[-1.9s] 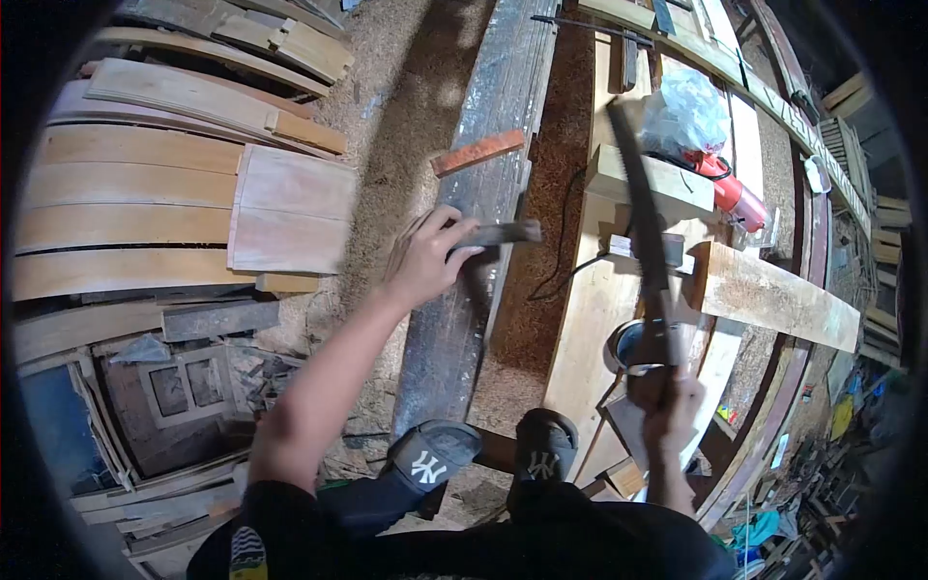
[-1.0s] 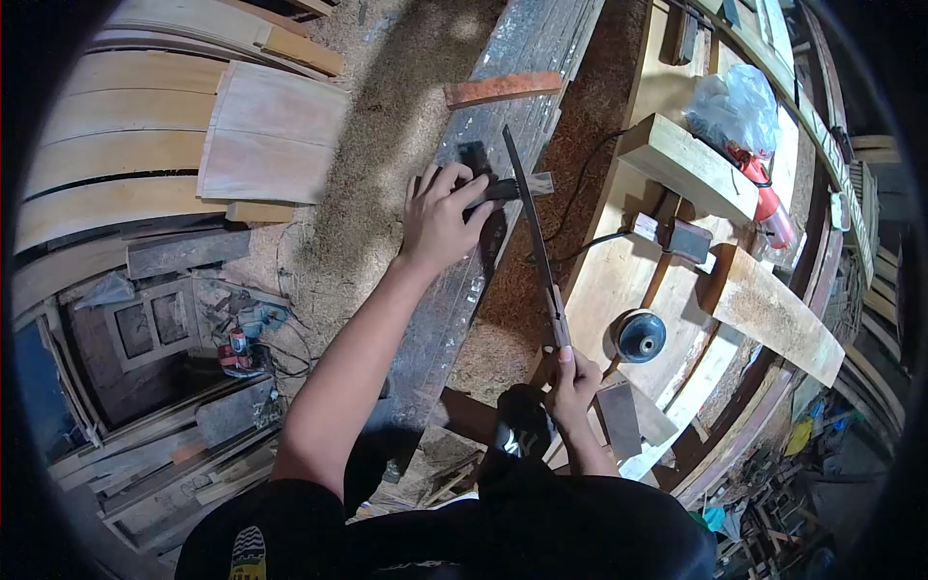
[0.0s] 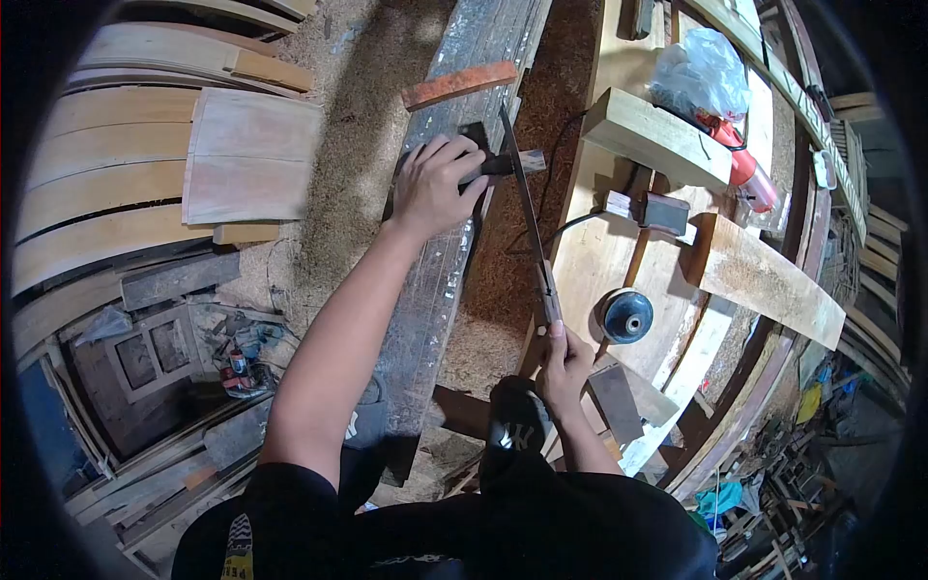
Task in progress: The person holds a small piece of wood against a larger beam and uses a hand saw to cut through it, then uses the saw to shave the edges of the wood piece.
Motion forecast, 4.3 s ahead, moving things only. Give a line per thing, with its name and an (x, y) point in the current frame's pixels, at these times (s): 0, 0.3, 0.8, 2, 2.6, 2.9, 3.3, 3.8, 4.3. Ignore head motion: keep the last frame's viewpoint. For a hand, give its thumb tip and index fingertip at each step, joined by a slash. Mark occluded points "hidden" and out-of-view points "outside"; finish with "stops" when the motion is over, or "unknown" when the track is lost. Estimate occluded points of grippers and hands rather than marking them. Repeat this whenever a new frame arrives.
hand saw: (538, 254) (536, 249) (536, 262) (529, 209) (541, 282) (529, 209) (528, 199) (532, 215) (537, 250)
right hand: (554, 318)/(546, 347) (553, 316)/(542, 343) (547, 333)/(538, 357) (547, 279)/(535, 311) (554, 345)/(544, 371) (548, 283)/(543, 315) (546, 276)/(540, 309) (546, 288)/(540, 319) (551, 320)/(539, 343)

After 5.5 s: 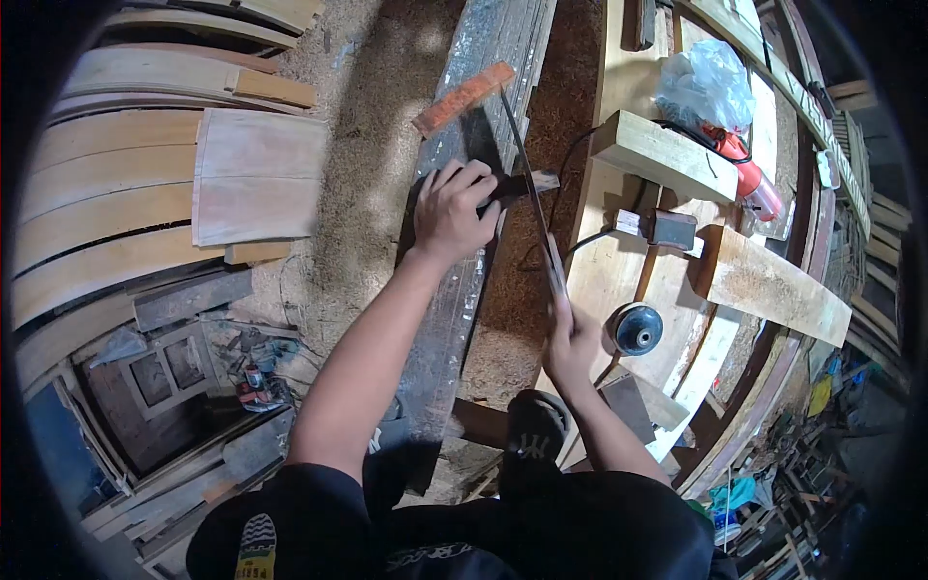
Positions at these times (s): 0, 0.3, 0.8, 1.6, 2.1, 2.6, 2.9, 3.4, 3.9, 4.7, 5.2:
hand saw: (542, 225) (557, 292) (557, 276) (561, 311) (559, 300) (558, 275) (559, 294) (561, 302) (559, 289) (560, 295) (562, 313)
right hand: (561, 295)/(555, 322) (570, 359)/(560, 373) (573, 340)/(562, 366) (572, 368)/(562, 384) (571, 361)/(560, 381) (578, 338)/(563, 362) (575, 359)/(562, 376) (577, 372)/(565, 395) (575, 359)/(566, 384) (580, 361)/(565, 387) (579, 370)/(561, 389)

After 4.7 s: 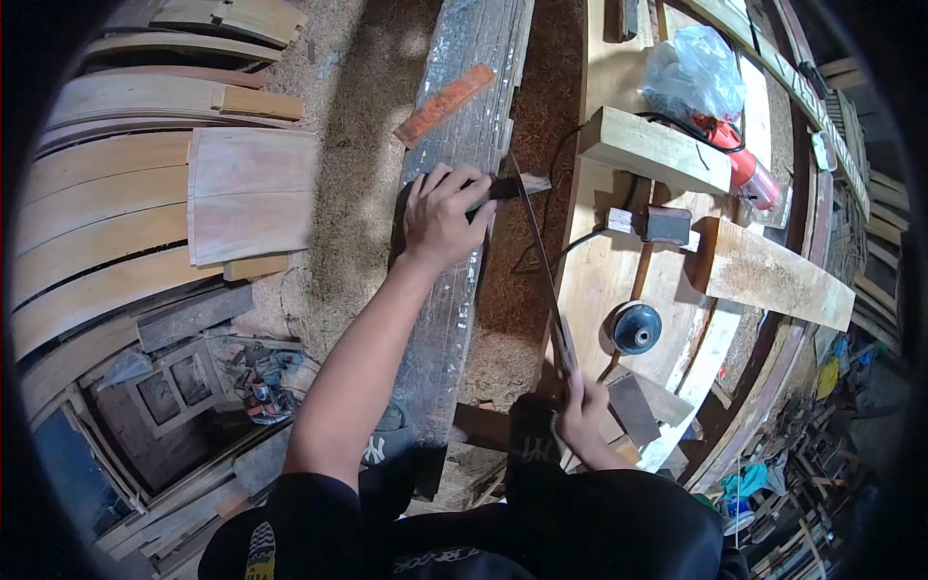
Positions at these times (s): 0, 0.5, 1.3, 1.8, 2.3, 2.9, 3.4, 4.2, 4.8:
hand saw: (554, 299) (557, 316) (546, 269) (557, 295) (558, 296) (541, 226) (539, 210) (537, 216) (557, 291)
right hand: (577, 365)/(564, 391) (576, 374)/(559, 393) (567, 335)/(554, 366) (577, 361)/(561, 382) (579, 365)/(568, 392) (564, 290)/(552, 326) (563, 271)/(552, 312) (558, 284)/(548, 320) (573, 356)/(560, 380)

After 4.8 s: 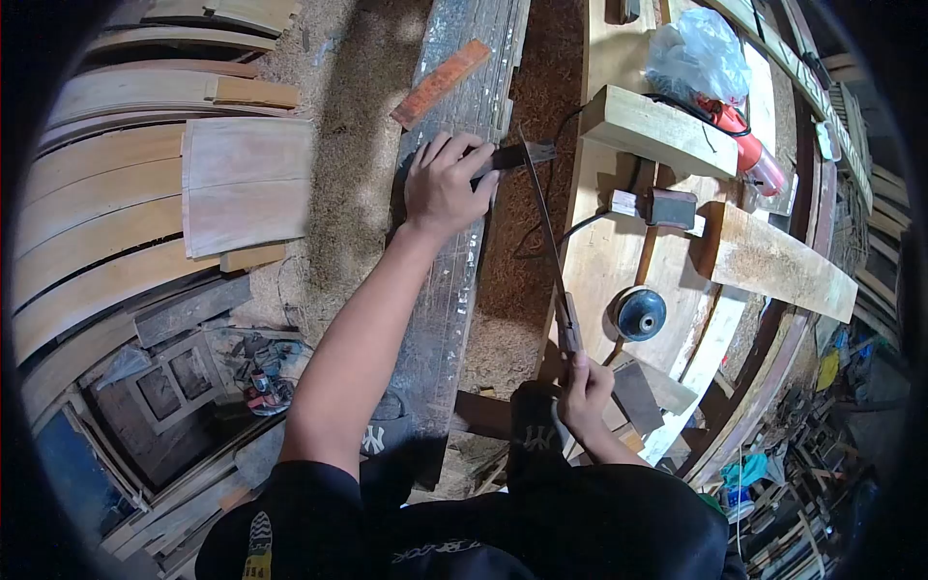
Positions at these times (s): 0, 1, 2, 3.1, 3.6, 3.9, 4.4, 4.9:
hand saw: (560, 275) (561, 267) (706, 269) (738, 310) (737, 305) (736, 302) (723, 305) (642, 286)
small dark wood piece: (503, 158) (506, 160) (517, 210) (591, 276) (569, 231) (579, 235) (494, 200) (483, 184)
left hand: (488, 170)/(489, 148) (489, 175)/(491, 153) (506, 222)/(507, 186) (546, 308)/(566, 240) (518, 247)/(530, 211) (525, 252)/(538, 207) (485, 218)/(476, 179) (484, 195)/(474, 171)
right hand: (577, 343)/(563, 367) (586, 339)/(565, 369) (690, 352)/(656, 375) (708, 376)/(671, 401) (704, 372)/(669, 391) (704, 373)/(670, 392) (697, 375)/(660, 402) (626, 366)/(607, 383)

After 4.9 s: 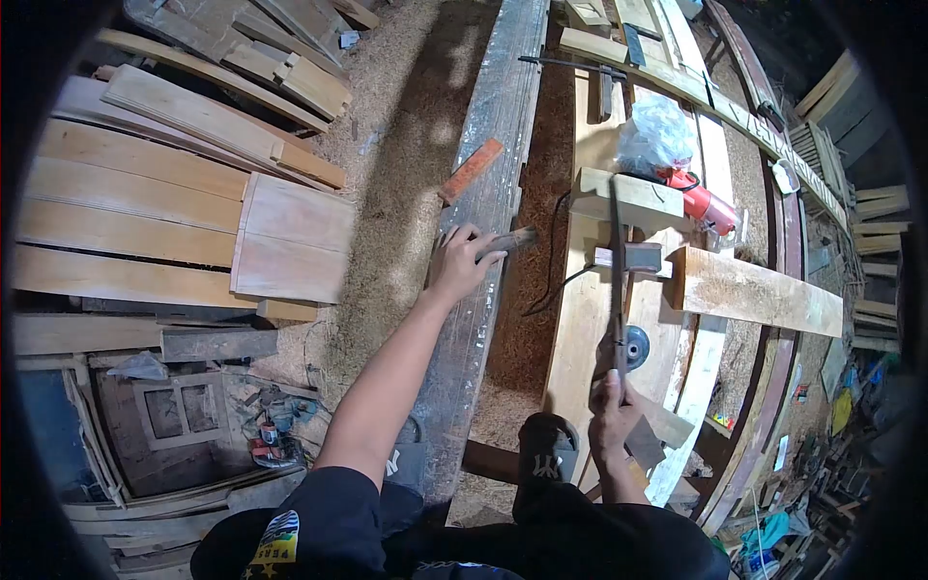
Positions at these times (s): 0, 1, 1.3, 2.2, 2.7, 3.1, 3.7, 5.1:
hand saw: (616, 304) (541, 302) (542, 301) (542, 302) (540, 301) (536, 284) (542, 302) (547, 305)
left hand: (500, 251)/(493, 234) (484, 215)/(478, 226) (479, 215)/(466, 207) (494, 209)/(487, 219) stops
right hand: (612, 369)/(599, 390) (553, 352)/(548, 374) (553, 351)/(549, 373) (554, 352)/(548, 373) (549, 351)/(546, 378) (547, 334)/(545, 362) (563, 348)/(547, 373) (565, 352)/(554, 384)

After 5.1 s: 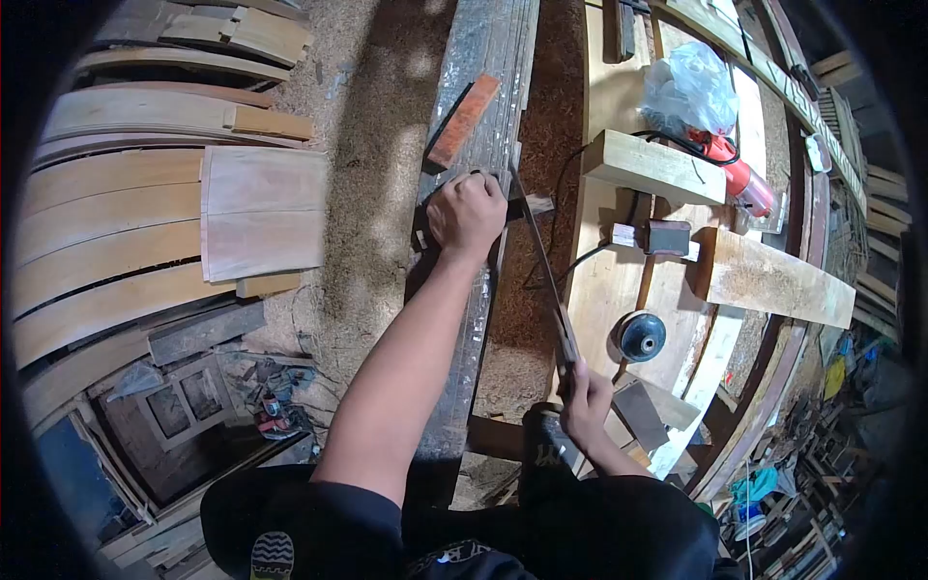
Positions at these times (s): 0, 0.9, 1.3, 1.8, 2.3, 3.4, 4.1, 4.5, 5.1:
hand saw: (555, 297) (558, 283) (554, 270) (541, 231) (542, 232) (559, 278) (554, 270) (550, 259) (565, 316)
right hand: (576, 358)/(562, 390) (583, 340)/(564, 378) (580, 331)/(565, 368) (568, 290)/(553, 328) (564, 296)/(549, 334) (583, 344)/(568, 380) (579, 330)/(557, 363) (569, 315)/(556, 350) (585, 375)/(565, 396)

